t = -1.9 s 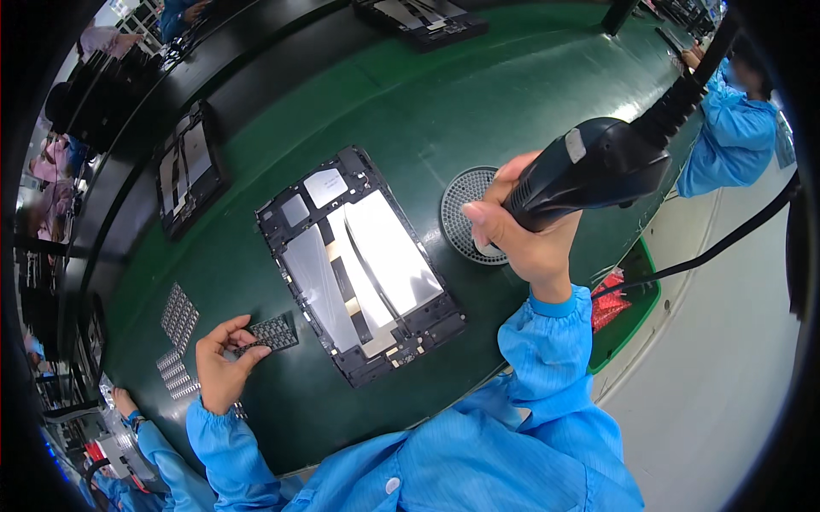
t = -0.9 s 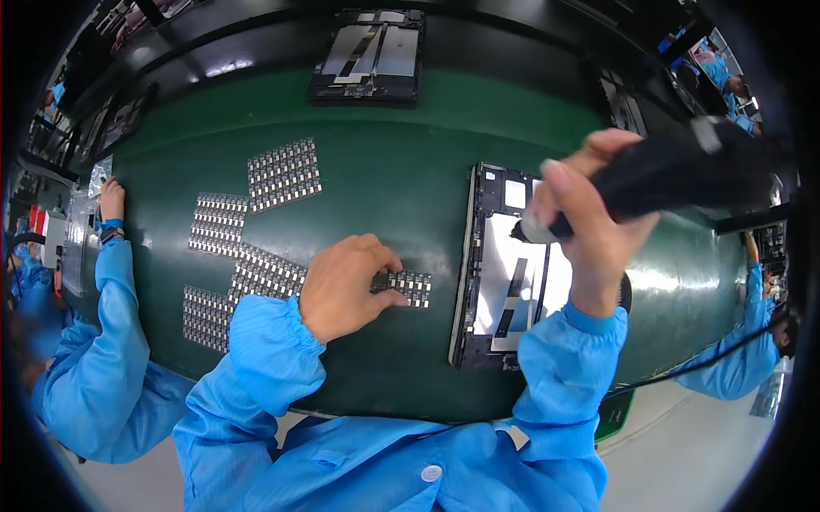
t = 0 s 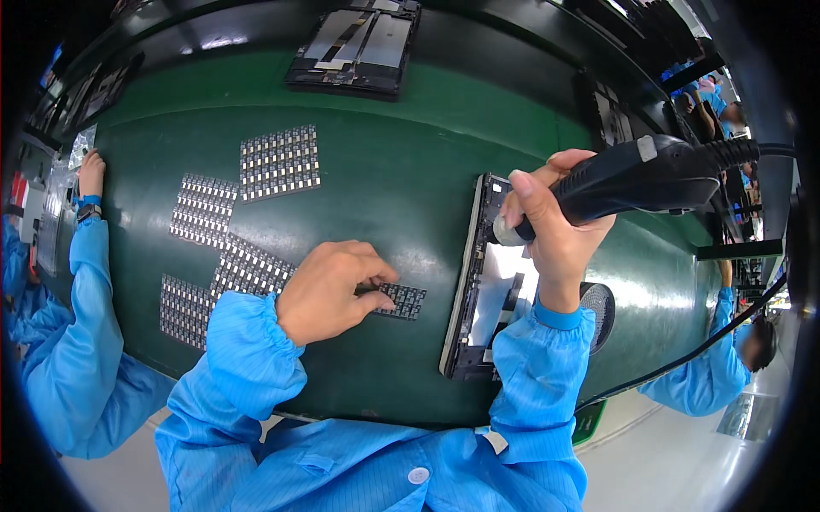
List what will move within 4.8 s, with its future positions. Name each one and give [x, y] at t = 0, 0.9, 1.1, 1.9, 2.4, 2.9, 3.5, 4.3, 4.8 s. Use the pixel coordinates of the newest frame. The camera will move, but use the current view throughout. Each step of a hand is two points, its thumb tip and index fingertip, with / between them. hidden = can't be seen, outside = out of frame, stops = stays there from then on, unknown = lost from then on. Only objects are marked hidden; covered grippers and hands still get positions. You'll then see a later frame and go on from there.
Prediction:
black electric screwdriver: [615, 182] [666, 313] [661, 324] [636, 316] [566, 271] [565, 278] [627, 269] [680, 342] [682, 318]
open tablet chassis: [497, 279] [497, 279] [497, 279] [547, 252] [498, 61] [538, 82] stops
open tablet chassis: [609, 115] [609, 115] [609, 115] [609, 115] [609, 115] [538, 85] [530, 134] [498, 275] [538, 265]
narrow strip of small circuit boards: [391, 300] [387, 279] [372, 262] stops
left hand: [390, 302]/[393, 278] [382, 278]/[382, 274] [413, 333]/[410, 328] [458, 334]/[482, 311] [414, 95]/[428, 69] [530, 123]/[554, 108] [494, 187]/[532, 158] [443, 379]/[468, 355] [562, 363]/[609, 306]
right hand: [516, 175]/[551, 154] [582, 268]/[634, 255] [604, 294]/[644, 287] [607, 306]/[618, 302] [550, 298]/[575, 250] [555, 306]/[568, 283] [610, 300]/[622, 279] [648, 310]/[665, 310] [665, 293]/[676, 297]

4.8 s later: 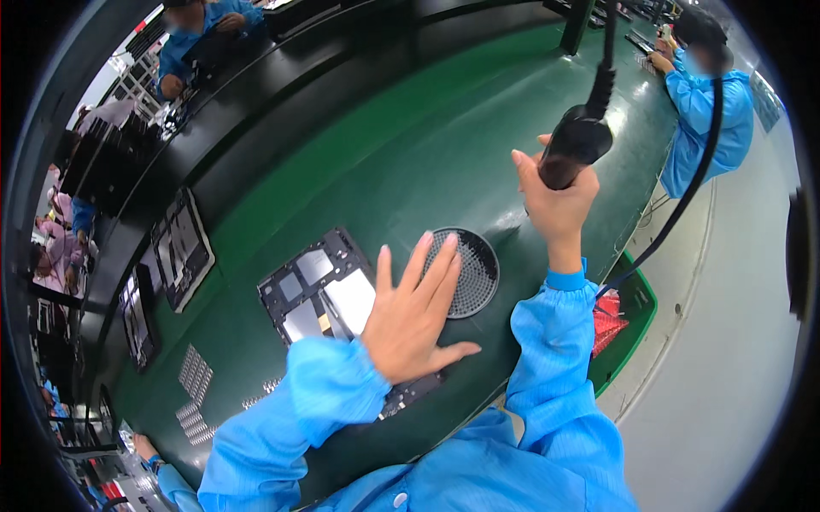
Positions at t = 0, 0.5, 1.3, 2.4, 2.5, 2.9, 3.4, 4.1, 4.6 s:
black electric screwdriver: [573, 147] [578, 149] [581, 144] [567, 149] [562, 149] [550, 141] [543, 135] [490, 192] [483, 198]
round perforated screw tray: [459, 273] [470, 228] [455, 197] [421, 185] [416, 198] [440, 301] stops
left hand: [469, 346]/[454, 256] [482, 266]/[469, 181] [483, 220]/[451, 148] [469, 196]/[419, 134] [464, 211]/[405, 150] [416, 238]/[404, 238] [265, 284]/[257, 262] [266, 283]/[258, 267] [259, 283]/[253, 273]
right hand: [518, 156]/[538, 141] [525, 153]/[543, 137] [527, 147]/[546, 132] [514, 155]/[534, 140] [512, 156]/[529, 140] [502, 156]/[520, 139] [497, 154]/[515, 138] [410, 231]/[428, 204] [405, 234]/[422, 211]

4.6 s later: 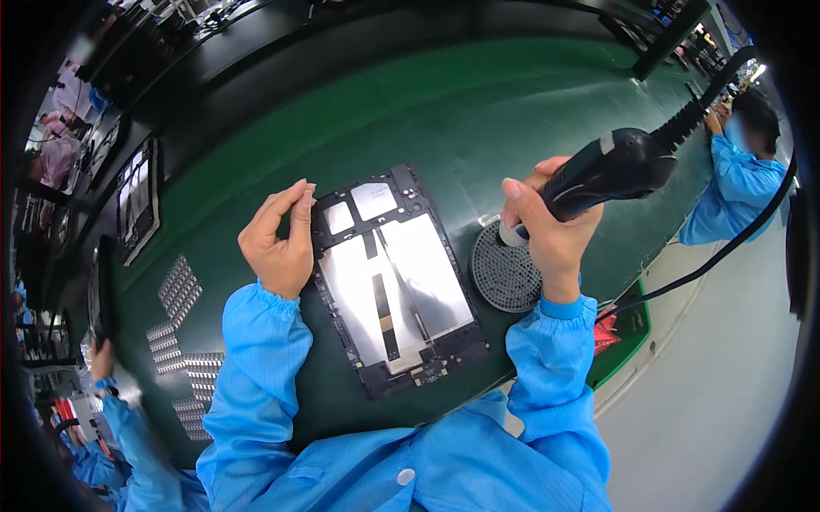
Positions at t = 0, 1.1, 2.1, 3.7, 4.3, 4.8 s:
black electric screwdriver: [597, 177] [592, 174] [587, 177] [369, 182] [304, 207] [299, 204]
left hand: [305, 195]/[303, 181] [285, 181]/[280, 177] [261, 173]/[259, 176] [332, 273]/[330, 266] stops
right hand: [510, 184]/[534, 169] [503, 186]/[526, 164] [504, 191]/[530, 165] [302, 225]/[320, 171] [261, 250]/[270, 187] [257, 251]/[267, 195]

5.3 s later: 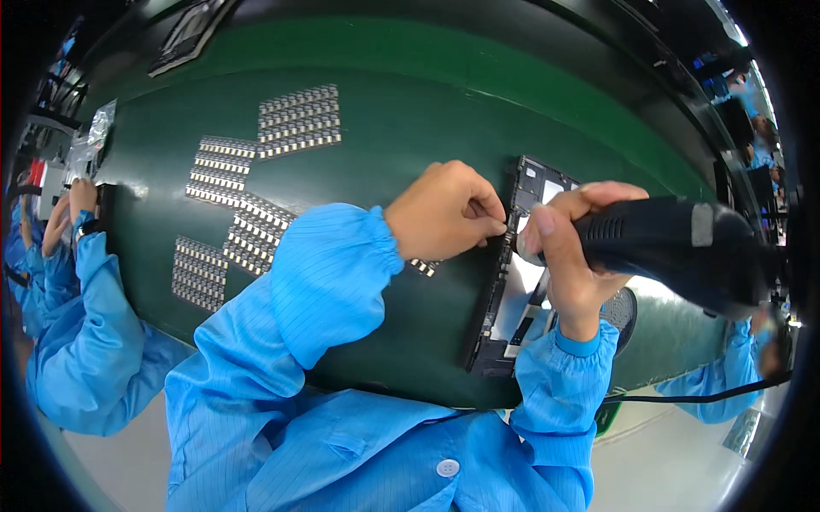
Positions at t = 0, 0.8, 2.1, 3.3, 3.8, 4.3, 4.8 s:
black electric screwdriver: [653, 243] [607, 222] [709, 314] [719, 331] [689, 188] [662, 176] [656, 190]
left hand: [496, 228]/[495, 224] [434, 259]/[438, 231] [442, 222]/[449, 216] unknown
right hand: [537, 211]/[589, 181] [527, 207]/[560, 180] [675, 277]/[690, 280] [690, 288]/[711, 289] [575, 164]/[609, 144] [548, 160]/[587, 136] [537, 171]/[584, 147]

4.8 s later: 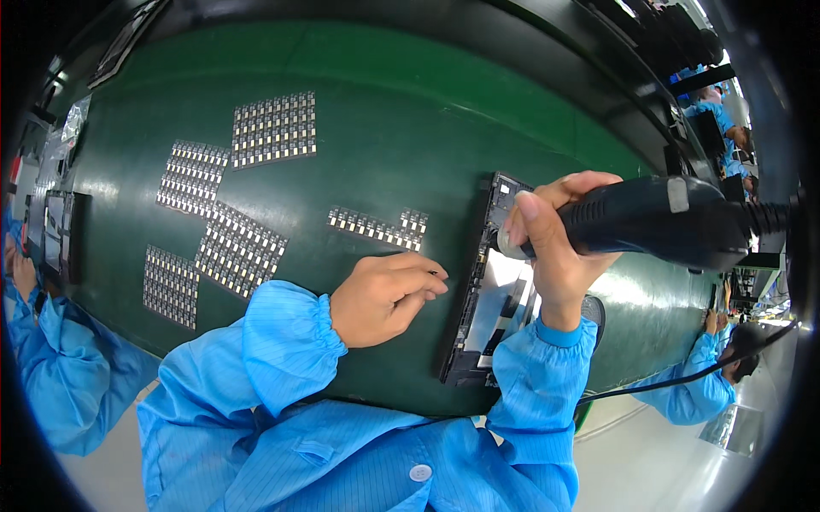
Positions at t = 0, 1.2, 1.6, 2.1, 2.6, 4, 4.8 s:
black electric screwdriver: [634, 220] [645, 314] [631, 331] [642, 335] hidden [628, 321] [620, 316]
open tablet chassis: [497, 282] [517, 57] outside stops
left hand: [415, 289]/[437, 290] [479, 114]/[487, 102] [504, 318]/[506, 308] [510, 325]/[508, 321] [514, 327]/[512, 323] [509, 317]/[513, 312] [506, 319]/[513, 312]
right hand: [519, 196]/[567, 174] [597, 283]/[631, 276] [587, 307]/[619, 288] [587, 316]/[623, 303] [597, 315]/[622, 298] [572, 305]/[601, 289] [584, 314]/[602, 278]

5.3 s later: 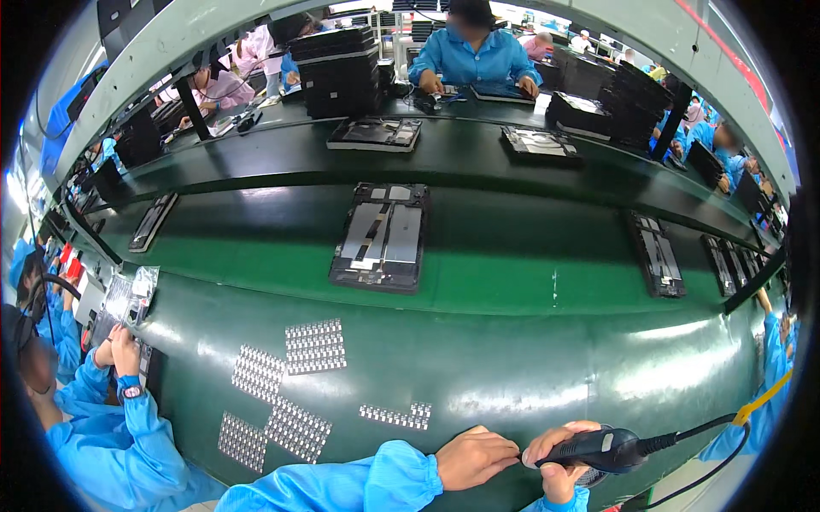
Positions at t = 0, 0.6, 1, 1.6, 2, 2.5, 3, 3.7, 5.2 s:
black electric screwdriver: [589, 451] [610, 427] [604, 426] [592, 433] [523, 464] [526, 471] [544, 444] [652, 387] [674, 430]
open tablet chassis: [657, 253] [657, 253] [657, 253] [657, 253] [657, 253] [646, 262] [612, 284] [503, 445] [505, 425]
left hand: [512, 462]/[517, 453] [526, 462]/[532, 443] [520, 459]/[529, 439] [479, 436]/[494, 421] [564, 345]/[582, 338] [615, 302]/[621, 268] [552, 306]/[583, 286] [454, 484]/[455, 440] outside
right hand: [542, 463]/[577, 424] [582, 429]/[602, 404] [561, 421]/[593, 396] [525, 450]/[557, 415] [508, 484]/[529, 444] [525, 477]/[536, 454] [530, 466]/[549, 431] [595, 397]/[618, 381] [617, 425]/[645, 411]

